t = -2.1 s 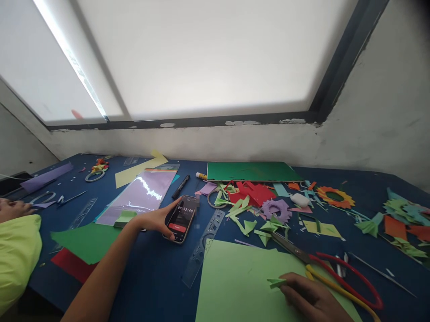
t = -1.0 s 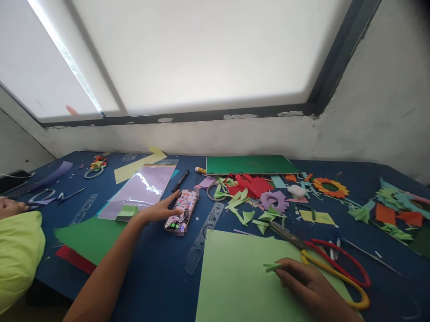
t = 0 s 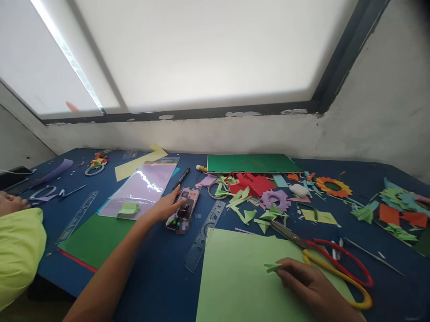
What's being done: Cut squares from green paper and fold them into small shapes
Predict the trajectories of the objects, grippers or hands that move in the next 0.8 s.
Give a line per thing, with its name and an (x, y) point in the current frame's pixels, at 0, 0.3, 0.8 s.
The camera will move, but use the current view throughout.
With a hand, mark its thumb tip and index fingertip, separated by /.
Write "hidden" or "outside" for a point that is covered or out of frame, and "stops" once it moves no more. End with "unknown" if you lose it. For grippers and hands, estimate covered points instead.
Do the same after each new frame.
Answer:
left hand: (187, 199)/(182, 187) (186, 192)/(185, 186) (184, 191)/(185, 191)

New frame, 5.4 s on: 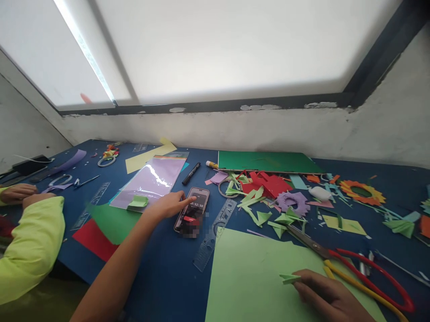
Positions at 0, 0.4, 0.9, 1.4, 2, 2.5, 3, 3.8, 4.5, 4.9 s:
small folded green paper shape: (290, 279) (305, 295) (339, 292) (327, 293) (282, 244) (264, 221) (273, 231) stops
small light green paper square: hidden hidden hidden hidden hidden hidden (290, 255) (301, 260) (288, 259) (288, 260)
left hand: (195, 198)/(184, 205) (245, 236)/(239, 237) (309, 269)/(299, 268) (308, 276)/(299, 277) (272, 236)/(270, 245) (250, 215)/(249, 198) (284, 269)/(275, 238) (287, 250)/(274, 255) (269, 253)/(276, 255) (274, 258)/(281, 261)
right hand: (294, 283)/(290, 290) (298, 285)/(302, 298) (316, 271)/(316, 281) (309, 276)/(310, 289) (303, 263)/(298, 273) (307, 267)/(303, 279) (337, 264)/(323, 269) (321, 267)/(316, 268) (312, 270)/(298, 268) (312, 280)/(292, 271)

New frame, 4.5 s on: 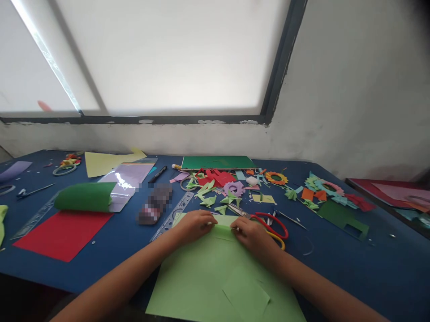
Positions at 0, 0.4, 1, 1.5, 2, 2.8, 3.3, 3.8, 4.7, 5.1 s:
small light green paper square: (224, 225) (222, 225) (222, 231) (221, 232) (221, 231) (222, 231) (223, 231) (227, 228) (225, 239) (227, 232)
left hand: (212, 225)/(217, 226) (213, 226)/(220, 229) (211, 226)/(220, 230) (211, 228)/(220, 232) (210, 230)/(218, 234) (218, 232)/(218, 231) (218, 236)/(222, 237) (218, 230)/(218, 226) (222, 235)/(224, 239) (223, 234)/(224, 230)
right hand: (237, 229)/(229, 230) (235, 234)/(224, 231) (236, 238)/(224, 236) (235, 239)/(225, 238) (234, 239)/(225, 240) (234, 242)/(226, 241) (238, 240)/(224, 236) (240, 226)/(235, 230) (233, 237)/(230, 243) (235, 228)/(232, 232)

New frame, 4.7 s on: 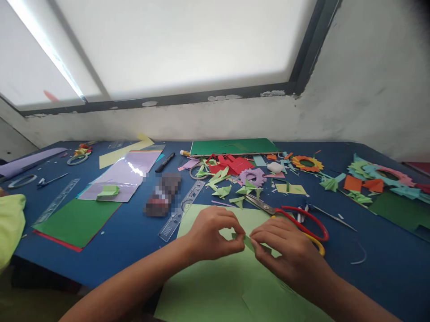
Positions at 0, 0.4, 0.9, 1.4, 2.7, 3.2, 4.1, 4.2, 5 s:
small light green paper square: (245, 240) (248, 233) (255, 237) (248, 214) (245, 248) (243, 240) (246, 243) stops
left hand: (240, 234)/(243, 240) (242, 236)/(243, 230) (247, 238)/(250, 238) (231, 213)/(233, 219) (229, 236)/(223, 250) (234, 228)/(229, 226) (234, 237)/(237, 241) (234, 238)/(237, 242) (240, 240)/(241, 245)
right hand: (255, 239)/(251, 246) (259, 229)/(254, 233) (265, 229)/(264, 237) (262, 222)/(252, 213) (247, 232)/(256, 236) (247, 225)/(256, 232) (251, 230)/(244, 232) (250, 231)/(242, 231) (253, 236)/(242, 235)

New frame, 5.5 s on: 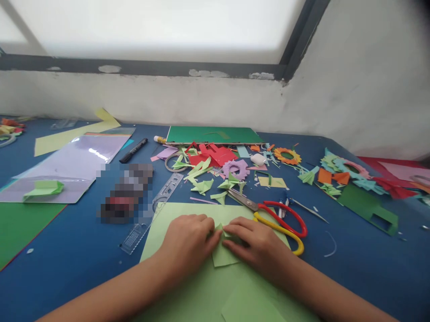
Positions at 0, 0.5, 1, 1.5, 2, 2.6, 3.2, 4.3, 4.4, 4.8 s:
small light green paper square: (223, 248) (221, 238) (222, 239) stops
left hand: (217, 231)/(208, 238) (211, 220)/(206, 226) (212, 236)/(218, 230) (219, 234)/(217, 236) (218, 234)/(219, 233) (219, 233)/(220, 232) (219, 233)/(225, 232) (219, 233)/(223, 236) stops
right hand: (228, 241)/(222, 235) (231, 220)/(235, 230) (230, 231)/(225, 233) (231, 238)/(221, 232) (231, 239)/(219, 230) (231, 238)/(220, 229) (231, 237)/(220, 229) (232, 238)/(220, 232) stops

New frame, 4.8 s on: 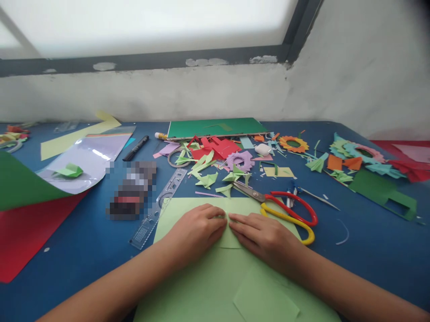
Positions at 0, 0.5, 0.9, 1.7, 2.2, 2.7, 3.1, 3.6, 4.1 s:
left hand: (225, 226)/(228, 229) (226, 228)/(228, 228) (226, 232)/(232, 223) (228, 234)/(231, 227) (227, 240)/(228, 225) (228, 243)/(227, 230) (221, 253)/(219, 239) (223, 232)/(224, 235) (221, 226)/(226, 230)
right hand: (237, 230)/(228, 225) (236, 235)/(226, 228) (236, 235)/(226, 227) (236, 232)/(228, 225) (240, 237)/(230, 230) (231, 219)/(225, 216) (228, 245)/(224, 212) (238, 232)/(242, 242) (235, 227)/(240, 237)

